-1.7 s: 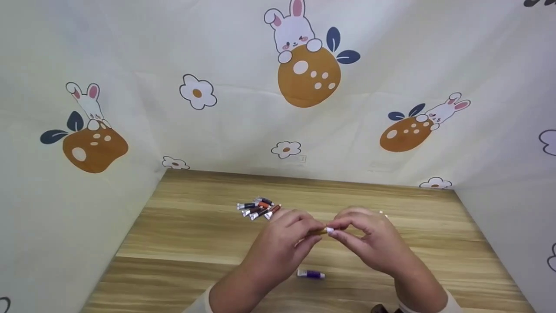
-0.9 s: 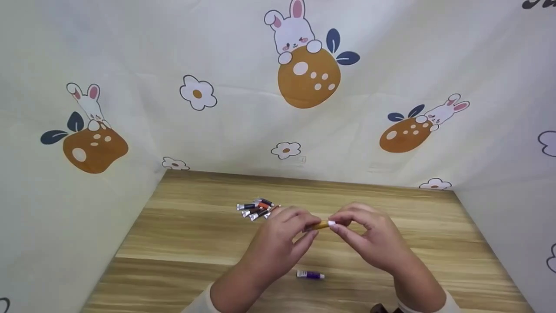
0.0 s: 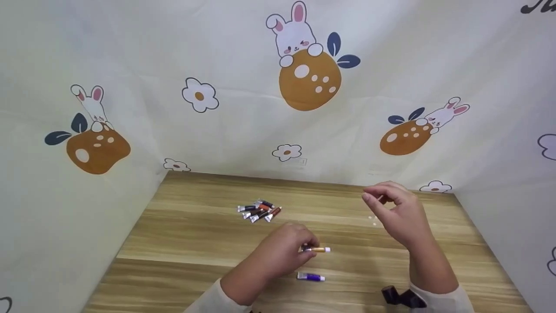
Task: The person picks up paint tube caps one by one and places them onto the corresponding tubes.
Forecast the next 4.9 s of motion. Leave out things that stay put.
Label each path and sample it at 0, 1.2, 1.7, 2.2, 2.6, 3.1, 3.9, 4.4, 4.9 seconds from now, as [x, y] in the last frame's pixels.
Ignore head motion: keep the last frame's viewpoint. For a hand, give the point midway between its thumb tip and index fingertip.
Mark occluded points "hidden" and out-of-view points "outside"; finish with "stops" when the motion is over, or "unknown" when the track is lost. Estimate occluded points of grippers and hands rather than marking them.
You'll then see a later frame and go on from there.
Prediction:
yellow ochre paint tube: [315, 250] [310, 259] [309, 263] stops
white tube cap: [328, 250] [320, 260] stops
left hand: [313, 254] [306, 264] [303, 267] [304, 268] [304, 269] [305, 269] [293, 237] [272, 219] [265, 220]
right hand: [360, 196] [376, 203] [373, 215] [374, 222] [377, 222] [379, 222] [380, 220] [380, 221] [382, 216]

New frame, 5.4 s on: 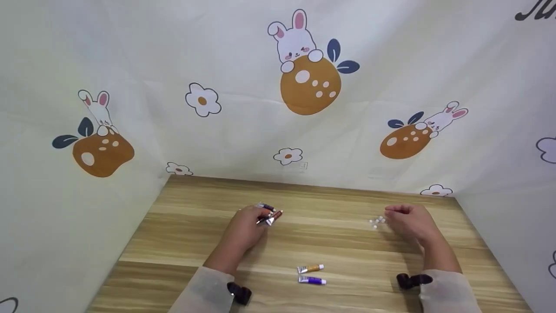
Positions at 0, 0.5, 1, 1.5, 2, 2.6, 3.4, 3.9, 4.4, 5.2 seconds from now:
dark brown paint tube: [261, 221] [262, 222] [261, 223] [260, 222] [259, 219] [260, 215] [266, 209] [274, 207] [278, 207] [290, 210]
white tube cap: [386, 210] [384, 206] [383, 204] [382, 202] [381, 200] [377, 202] [375, 202] [373, 205] [370, 210] [367, 220]
left hand: [265, 225] [261, 228] [260, 229] [260, 229] [259, 226] [260, 220] [267, 213] [274, 211] [278, 211] [291, 213]
right hand: [381, 214] [379, 210] [379, 207] [378, 204] [376, 204] [372, 205] [370, 206] [368, 209] [365, 214] [362, 223]

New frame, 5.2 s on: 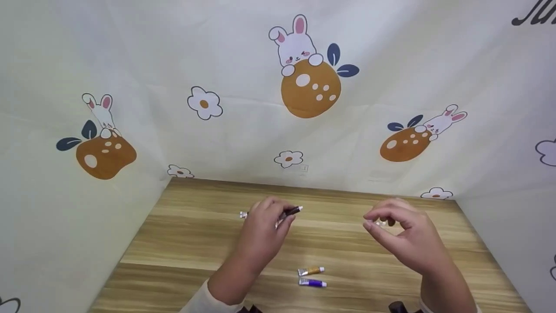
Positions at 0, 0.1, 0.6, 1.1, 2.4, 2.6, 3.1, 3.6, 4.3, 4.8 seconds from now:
dark brown paint tube: [291, 212] [293, 212] [300, 219] [308, 225] [320, 237] stops
white tube cap: [367, 222] [366, 223] [362, 231] [353, 230] [334, 235] stops
left hand: [292, 216] [293, 217] [302, 223] [310, 231] [321, 242] stops
right hand: [362, 225] [361, 227] [357, 235] [349, 236] [334, 241] [332, 242] [330, 241] [334, 244] [333, 244] [331, 240]

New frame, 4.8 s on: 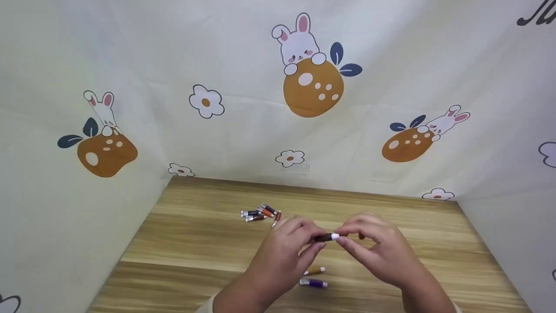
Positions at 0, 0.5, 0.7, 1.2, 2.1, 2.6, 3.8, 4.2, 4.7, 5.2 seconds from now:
dark brown paint tube: [322, 237] [321, 236] [320, 236] [321, 238] [322, 232] [317, 233] [309, 258] [308, 261] stops
white tube cap: [335, 237] [335, 235] [334, 234] [335, 237] [335, 229] [328, 230] [318, 258] stops
left hand: [323, 243] [322, 241] [321, 241] [323, 243] [318, 237] [313, 238] [303, 265] stops
right hand: [333, 241] [333, 237] [332, 240] [331, 240] [331, 233] [342, 213] [371, 200] [372, 211] [374, 220] [373, 225]

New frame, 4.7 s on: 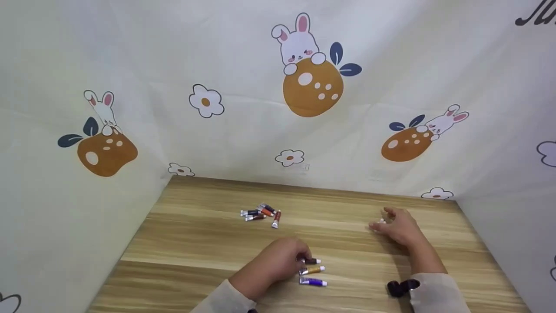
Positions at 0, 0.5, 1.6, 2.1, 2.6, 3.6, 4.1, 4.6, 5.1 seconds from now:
reddish brown paint tube: [255, 217] [255, 217] [255, 217] [255, 217] [256, 218] [252, 218] [255, 211] [265, 206] [274, 206]
white tube cap: hidden hidden [383, 223] [383, 222] [383, 223] [386, 223] [391, 210] [390, 202] [385, 193]
left hand: [303, 267] [305, 268] [285, 239] [262, 220] [258, 224] [254, 224] [260, 214] [267, 210] [278, 209]
right hand: [373, 219] [372, 224] [377, 226] [380, 225] [381, 228] [385, 228] [389, 215] [385, 204] [381, 193]

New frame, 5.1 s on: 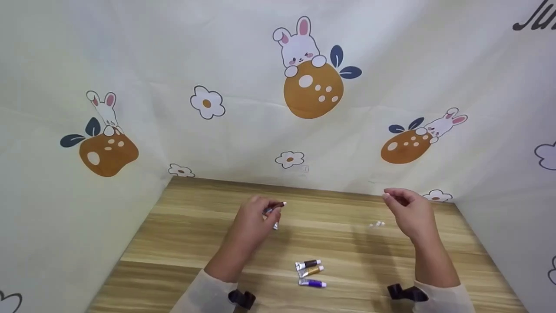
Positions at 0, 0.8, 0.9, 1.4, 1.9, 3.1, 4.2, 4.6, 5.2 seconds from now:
reddish brown paint tube: [275, 207] [294, 213] [295, 214] [306, 223] [315, 232] [321, 240] stops
white tube cap: [385, 195] [377, 201] [376, 203] [368, 215] [353, 230] [336, 238] stops
left hand: [278, 210] [297, 216] [298, 216] [309, 228] [316, 237] [324, 246] stops
right hand: [381, 195] [370, 202] [369, 204] [361, 217] [348, 233] [332, 243] stops

